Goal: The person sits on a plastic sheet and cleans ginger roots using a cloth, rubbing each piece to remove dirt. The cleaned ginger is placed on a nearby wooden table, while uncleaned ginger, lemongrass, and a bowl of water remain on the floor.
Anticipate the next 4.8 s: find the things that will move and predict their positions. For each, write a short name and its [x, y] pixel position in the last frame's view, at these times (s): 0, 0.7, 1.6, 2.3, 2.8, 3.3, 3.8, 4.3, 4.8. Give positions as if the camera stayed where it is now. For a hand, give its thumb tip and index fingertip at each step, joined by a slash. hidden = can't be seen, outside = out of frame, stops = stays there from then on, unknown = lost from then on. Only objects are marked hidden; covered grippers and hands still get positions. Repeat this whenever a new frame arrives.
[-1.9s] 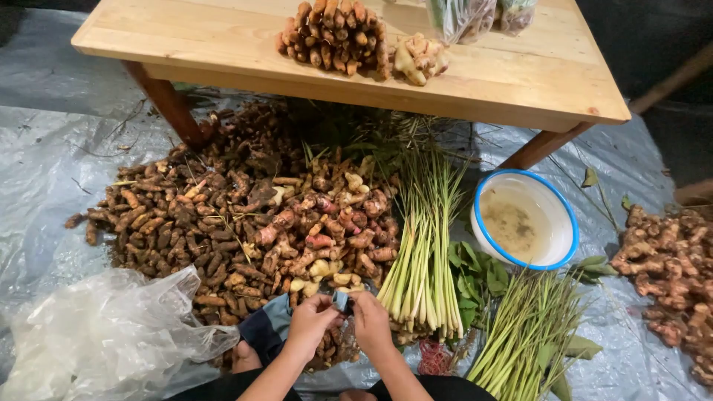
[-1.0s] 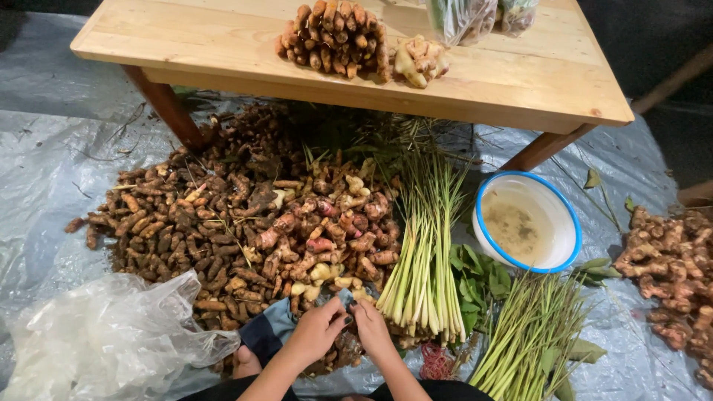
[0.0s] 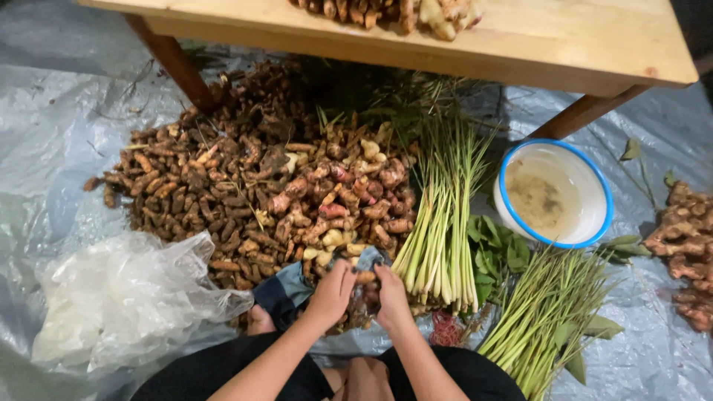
blue denim cloth: [369, 263] [373, 267] [366, 271] [373, 274] [384, 266] [374, 269] [376, 267] [391, 265] [389, 260]
small orange-brown ginger root: [364, 277] [355, 266] [353, 276] [356, 270] [359, 266] [356, 266] [361, 265] stops
left hand: [356, 271]/[350, 283] [354, 267]/[357, 278] [363, 273]/[357, 283] [362, 285]/[359, 291] [360, 274]/[362, 248] [360, 272]/[353, 274] [372, 281]/[361, 288] [361, 269]/[357, 254] [352, 263]/[357, 266]
right hand: [377, 265]/[383, 267] [382, 266]/[391, 258] [374, 263]/[374, 274] [375, 262]/[381, 273] [393, 257]/[395, 252] [378, 261]/[370, 259] [379, 262]/[382, 276] [400, 259]/[395, 254] [406, 262]/[406, 253]

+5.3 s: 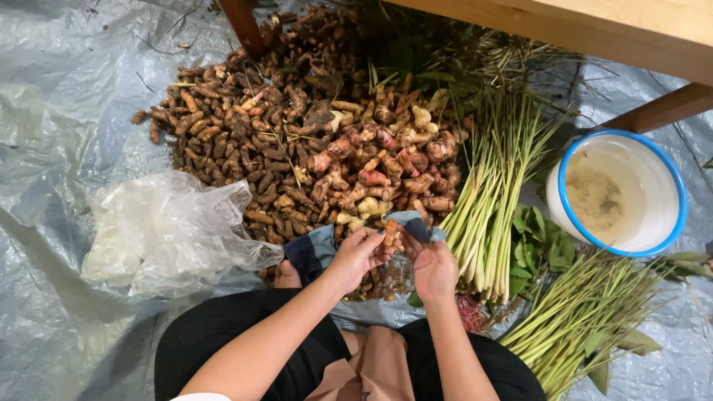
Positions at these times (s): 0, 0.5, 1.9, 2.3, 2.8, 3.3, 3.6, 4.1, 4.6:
blue denim cloth: [414, 228] [399, 233] [403, 239] [404, 246] [413, 236] [415, 243] [411, 271] [404, 276] [404, 278]
small orange-brown ginger root: [391, 235] [382, 239] hidden [399, 257] [397, 241] [388, 239] [390, 251] [392, 250] [395, 255]
left hand: [387, 230]/[384, 238] [388, 244]/[392, 235] [394, 249]/[393, 261] [402, 259]/[401, 263] [390, 245]/[400, 232] [383, 239]/[394, 232] [384, 239]/[388, 254] [391, 240]/[401, 238] [392, 242]/[406, 248]
right hand: [435, 238]/[423, 228] [399, 245]/[412, 233] [410, 243]/[404, 241] [416, 238]/[410, 249] [430, 237]/[428, 226] [418, 247]/[419, 229] [411, 245]/[407, 235] [402, 253]/[401, 238] [406, 257]/[406, 246]

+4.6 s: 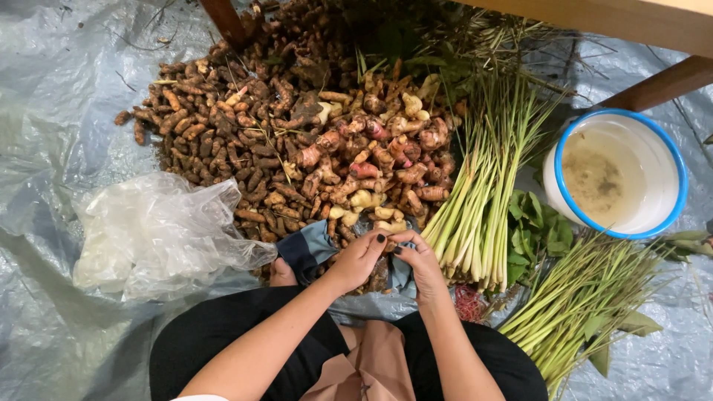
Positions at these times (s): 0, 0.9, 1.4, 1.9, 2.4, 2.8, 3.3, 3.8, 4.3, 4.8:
blue denim cloth: [400, 267] [394, 263] [395, 266] [395, 266] [409, 246] [397, 240] [398, 255] [410, 249] [414, 249] [415, 244]
left hand: [385, 232]/[400, 237] [386, 238]/[397, 239] [389, 240]/[402, 241] [390, 246]/[397, 248] [381, 235]/[395, 238] [379, 235]/[383, 237] [390, 245]/[385, 256] [384, 239]/[395, 245] [387, 234]/[390, 231] [392, 238]/[401, 227]
right hand: [401, 246]/[401, 236] [398, 246]/[399, 238] [403, 249]/[400, 237] [402, 249]/[402, 243] [430, 251]/[426, 252] [405, 245]/[407, 218] [402, 236]/[400, 239] [420, 229]/[412, 225] [402, 237]/[406, 226] [431, 230]/[423, 242]

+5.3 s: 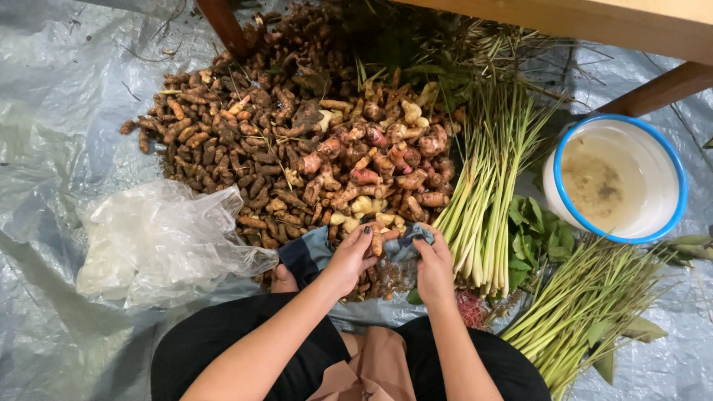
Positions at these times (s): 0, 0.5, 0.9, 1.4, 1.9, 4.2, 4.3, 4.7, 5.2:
blue denim cloth: [409, 242] [381, 243] [405, 227] [410, 227] [405, 229] hidden [403, 240] [412, 231] [424, 237]
small orange-brown ginger root: [378, 242] [382, 235] [385, 230] [399, 249] [395, 248] outside outside outside hidden
left hand: [369, 230]/[379, 228] [377, 240]/[376, 241] [375, 235]/[385, 229] [396, 255]/[399, 250] [399, 257]/[397, 260] outside outside outside [336, 195]/[338, 199]
right hand: [416, 242]/[417, 227] [384, 258]/[381, 224] [384, 242]/[383, 242] [419, 227]/[416, 254] [408, 233]/[408, 250] unknown

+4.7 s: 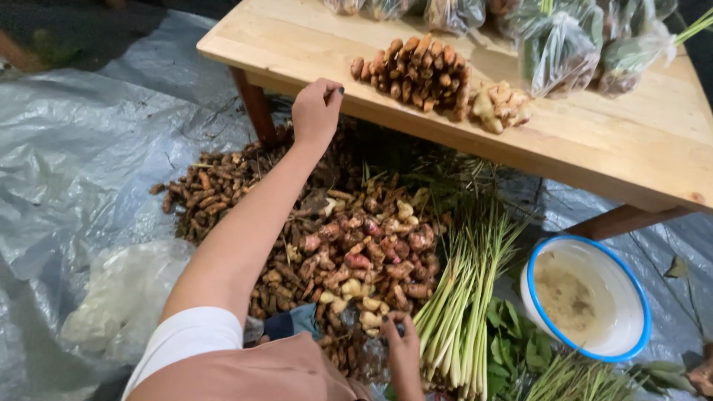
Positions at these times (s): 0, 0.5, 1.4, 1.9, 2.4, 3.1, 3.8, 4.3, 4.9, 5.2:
blue denim cloth: [392, 327] [403, 335] [395, 346] [390, 337] [385, 335] [378, 354] [371, 347] [374, 347] [383, 346] [394, 336]
small bright orange ginger root: hidden hidden hidden [375, 320] [377, 322] [371, 337] [363, 339] [367, 336] stops
left hand: [339, 94]/[343, 94] [324, 281]/[326, 286] [322, 288]/[312, 300] [363, 332]/[367, 325] [373, 339]/[369, 332] [371, 343]/[376, 329] [370, 337]/[359, 348] [366, 338]/[373, 331] [367, 331]/[370, 316] [363, 332]/[370, 319]
right hand: [389, 316]/[385, 324] [406, 328]/[402, 327] [396, 343]/[397, 330] [389, 339]/[395, 331] [383, 341]/[384, 328] [383, 344]/[379, 340] [371, 354]/[370, 339] [368, 353]/[370, 352] [372, 346]/[389, 360] [413, 341]/[411, 332]

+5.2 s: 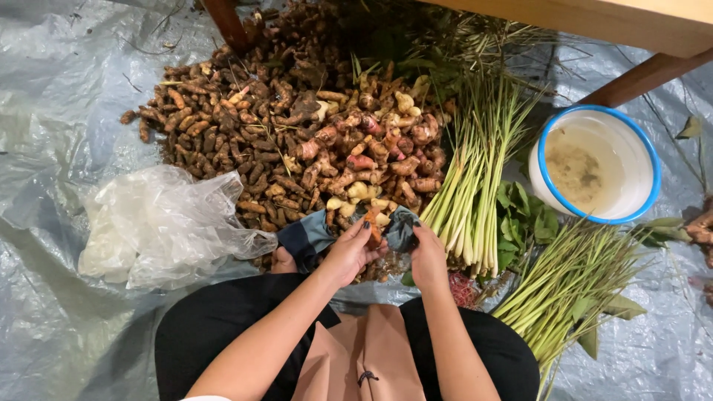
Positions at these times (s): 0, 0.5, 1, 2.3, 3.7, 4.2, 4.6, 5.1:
blue denim cloth: [401, 228] [384, 228] [403, 232] [389, 225] [383, 244] [390, 245] [396, 247] [403, 248]
small bright orange ginger root: [373, 226] [372, 236] [389, 246] hidden [314, 135] outside outside hidden
left hand: [371, 227]/[376, 216] [377, 232]/[380, 232] [380, 252]/[389, 242] [378, 233]/[371, 258] [306, 142]/[321, 152] outside outside [308, 194]/[298, 208]
right hand: [420, 230]/[417, 223] [389, 236]/[393, 221] [408, 227]/[401, 232] [388, 228]/[387, 239] [388, 222]/[379, 234] unknown

